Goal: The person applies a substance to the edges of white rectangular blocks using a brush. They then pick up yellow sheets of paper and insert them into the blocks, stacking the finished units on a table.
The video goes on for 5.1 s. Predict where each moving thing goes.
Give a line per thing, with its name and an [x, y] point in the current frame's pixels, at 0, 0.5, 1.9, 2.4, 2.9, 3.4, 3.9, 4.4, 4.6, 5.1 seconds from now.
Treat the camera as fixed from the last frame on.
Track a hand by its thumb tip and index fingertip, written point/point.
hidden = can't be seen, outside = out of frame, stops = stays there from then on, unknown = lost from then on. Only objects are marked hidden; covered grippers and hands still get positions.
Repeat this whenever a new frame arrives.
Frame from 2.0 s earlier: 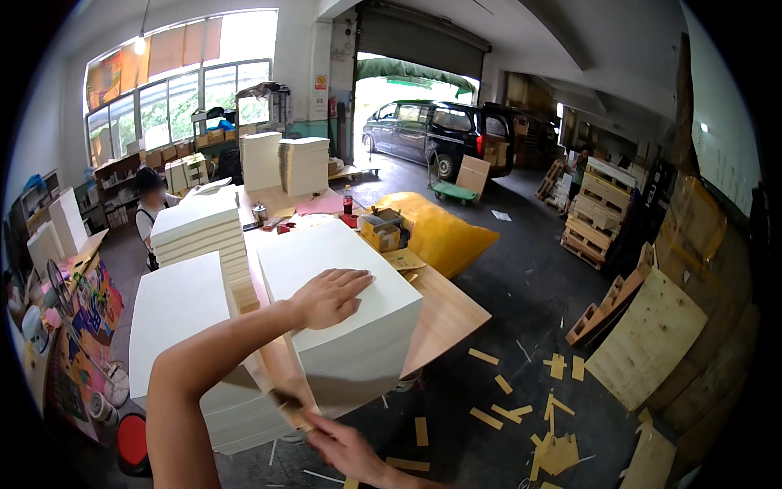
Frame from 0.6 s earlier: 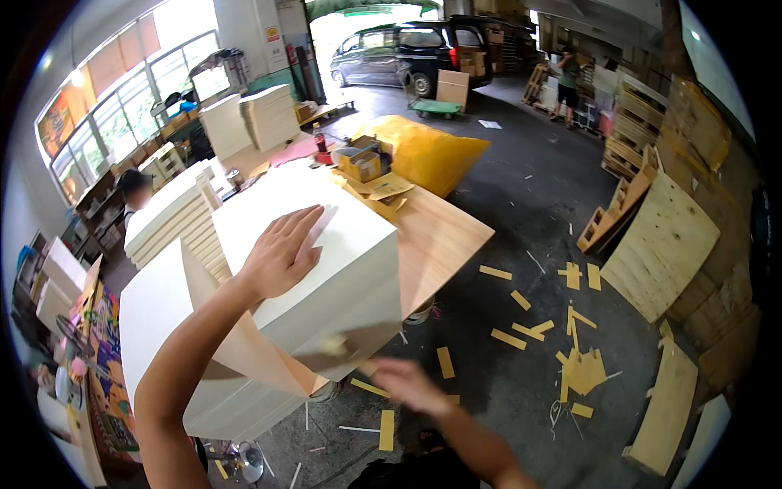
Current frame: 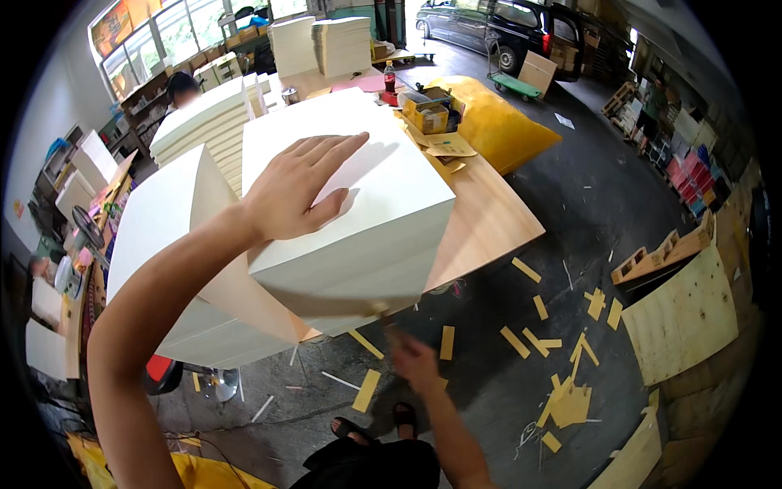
wooden-handled paint brush: [389, 328] [331, 355] [334, 353] [319, 358] [542, 281] [335, 369] [184, 396] [95, 334] [80, 314] [59, 277]
left hand: [338, 192]/[365, 132] [328, 192]/[351, 131] [341, 190]/[370, 139] [351, 190]/[382, 148] [395, 178]/[412, 140] [289, 486]/[287, 479] [185, 433]/[188, 429] [117, 356]/[121, 356] [97, 330]/[99, 330] [67, 289]/[69, 290]
right hand: [395, 347]/[392, 340] [342, 389]/[342, 371] [350, 377]/[348, 365] [327, 381]/[327, 366] [536, 302]/[537, 304] [416, 350]/[422, 348] [210, 405]/[214, 406] [120, 347]/[121, 349] [145, 352]/[148, 355] [133, 300]/[137, 304]

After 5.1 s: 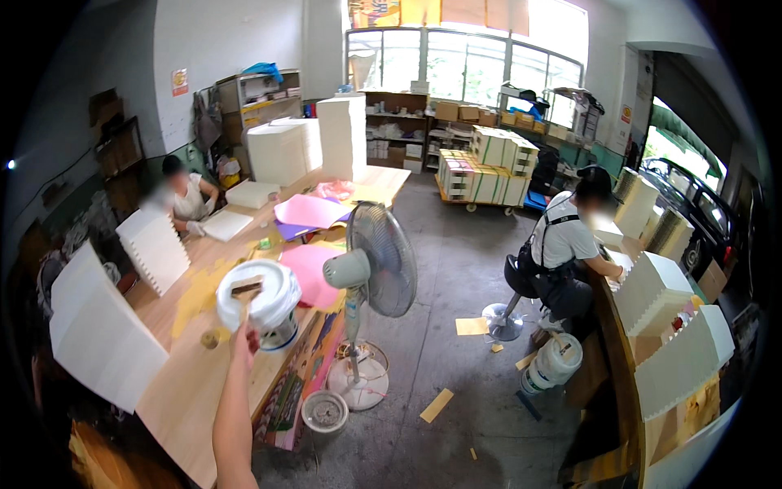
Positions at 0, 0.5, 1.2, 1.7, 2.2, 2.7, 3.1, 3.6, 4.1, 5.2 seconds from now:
blue utility knife: hidden [367, 202] [367, 202] [367, 202] [361, 206] [356, 220] stops
pink plastic bag: [334, 189] [334, 189] [334, 189] [334, 189] [334, 189] [334, 189] [334, 189] [366, 187] [325, 239] [284, 256]
thin batch of yellow sheets: hidden [370, 200] [370, 200] [370, 200] [368, 199] [366, 199] [369, 186] [389, 192] [384, 190] [387, 183]
left hand: [247, 325]/[253, 330] [428, 410]/[428, 412] [451, 236]/[443, 232] [397, 222]/[391, 215] [374, 221]/[371, 220] [368, 232]/[361, 230] [363, 234]/[359, 232] [371, 199]/[359, 193] [317, 244]/[313, 241] [406, 210]/[408, 215]
right hand: [455, 456]/[451, 459] [499, 453]/[496, 457] [500, 318]/[500, 321] [466, 258]/[468, 262] [377, 216]/[380, 211] [372, 215]/[375, 215] [379, 198]/[378, 201] [407, 191]/[405, 194] [411, 188]/[411, 190] [407, 182]/[409, 183]

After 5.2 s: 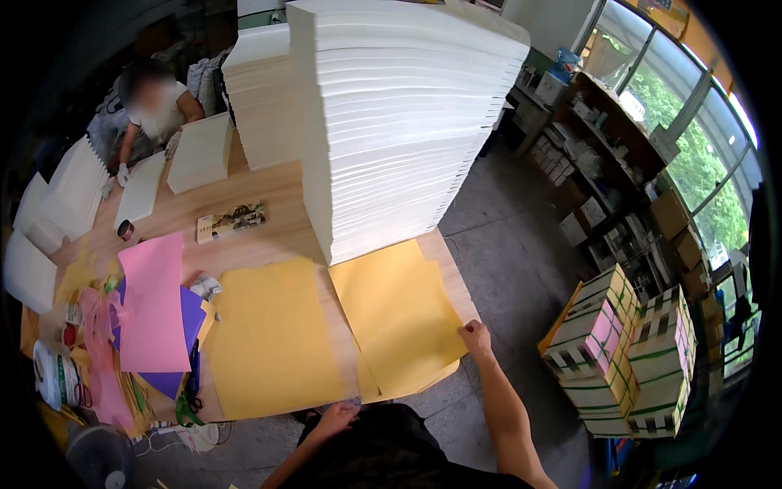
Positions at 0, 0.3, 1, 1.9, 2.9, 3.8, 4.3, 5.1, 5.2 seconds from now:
thin batch of yellow sheets: [397, 315] [407, 328] [398, 325] [398, 324] stops
batch of yellow sheets: [271, 336] [271, 336] [271, 336] [289, 331] [159, 345] [140, 317] [140, 332] stops
single yellow sheet: hidden hidden hidden hidden hidden [151, 347] [278, 362] [284, 346] [289, 343]
left hand: [354, 406]/[356, 408] [373, 391]/[384, 393] [340, 401]/[351, 403] [269, 393]/[267, 385] [140, 396]/[137, 394] [137, 376]/[140, 366] [250, 387]/[250, 382] [290, 409]/[284, 386] [291, 407]/[284, 384]
right hand: [461, 329]/[467, 330] [463, 355]/[465, 354] [461, 351]/[470, 340] [327, 359]/[328, 350] [187, 359]/[189, 364] [199, 361]/[214, 356] [294, 400]/[304, 378] [386, 364]/[407, 341] [386, 363]/[407, 339]

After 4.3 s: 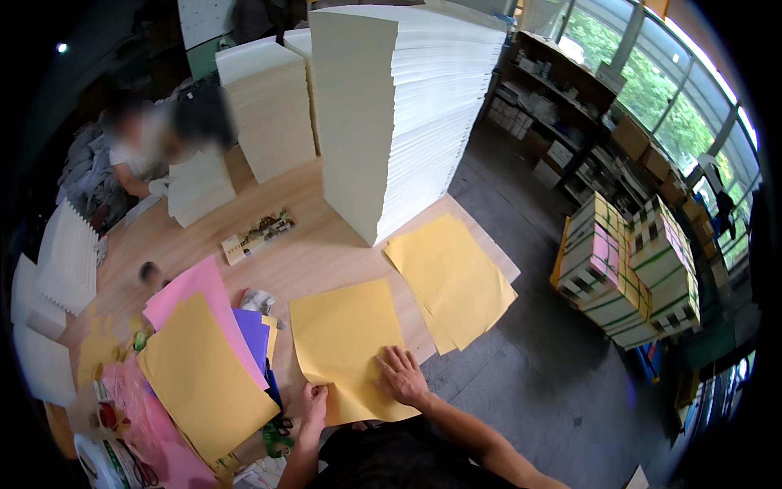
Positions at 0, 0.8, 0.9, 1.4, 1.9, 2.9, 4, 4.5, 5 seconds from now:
thin batch of yellow sheets: [450, 280] [452, 272] [454, 272] [464, 272] [482, 268] [476, 154] stops
single yellow sheet: [351, 348] [351, 332] [354, 326] [346, 329] stops
tall stack of white book blocks: [401, 120] [401, 120] [401, 120] [401, 120] [401, 120] [401, 120] [375, 112] [402, 126] [345, 110]
left hand: [324, 388]/[322, 384] [375, 390]/[362, 371] [376, 388]/[363, 368] [434, 359]/[428, 359] [420, 353]/[414, 357] [407, 369]/[399, 371] [401, 192]/[385, 195] [389, 190]/[378, 198] [366, 184]/[360, 192]
right hand: [377, 380]/[379, 355] [443, 319]/[453, 294] [443, 318]/[453, 292] [506, 285]/[506, 292] [497, 300]/[496, 298] [501, 295]/[496, 301] [387, 155]/[378, 173] [377, 172]/[370, 181] [380, 153]/[374, 164]

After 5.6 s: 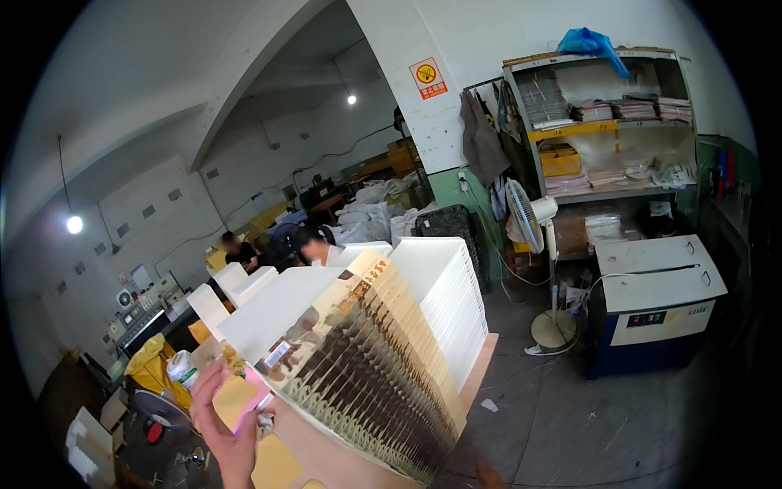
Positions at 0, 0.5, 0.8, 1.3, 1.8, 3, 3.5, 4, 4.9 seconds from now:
small bundle of white book blocks: hidden hidden hidden [313, 318] [317, 310] [308, 317] [345, 395] [422, 393] outside
left hand: [270, 413]/[228, 370] [326, 400]/[279, 316] [321, 375]/[269, 280] [322, 369]/[262, 283] [306, 346]/[239, 269] [296, 403]/[330, 405] [220, 364]/[259, 354] unknown
right hand: [477, 461]/[478, 462] [464, 474]/[462, 481] [430, 402]/[422, 396] [384, 268]/[366, 283] [410, 286]/[387, 293] [341, 293]/[404, 284] [369, 454]/[431, 398] [388, 470]/[422, 398] outside

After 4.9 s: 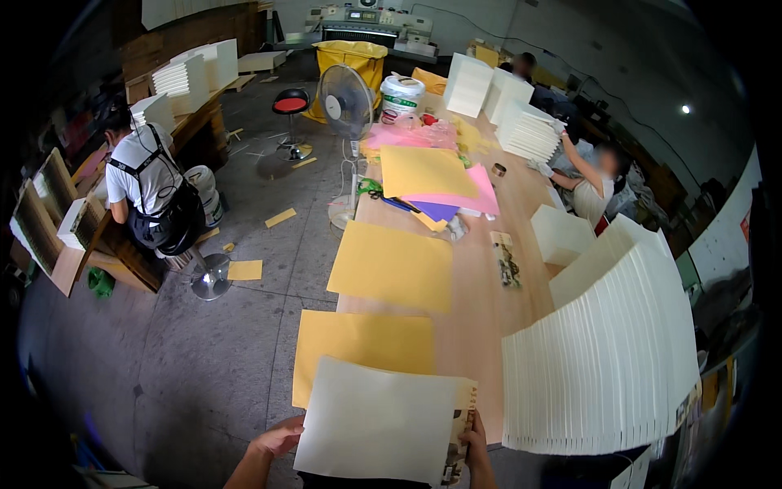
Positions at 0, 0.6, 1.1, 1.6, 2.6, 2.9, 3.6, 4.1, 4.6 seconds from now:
small bundle of white book blocks: [381, 424] [381, 404] [395, 402] [400, 419] [391, 443] [395, 439] [401, 437] [389, 429] [415, 379]
left hand: [299, 424]/[319, 421] [322, 395]/[329, 394] [315, 428]/[313, 394] [330, 412]/[334, 380] [291, 395]/[317, 395] [309, 389]/[327, 385] [320, 444]/[320, 401] [327, 432]/[331, 407] [337, 391]/[340, 358]
right hand: [462, 435]/[465, 405] [443, 404]/[441, 400] [460, 442]/[477, 405] [466, 437]/[472, 414] [486, 417]/[458, 410] [501, 413]/[471, 402] [467, 442]/[472, 411] [456, 431]/[459, 398] [493, 419]/[491, 390]

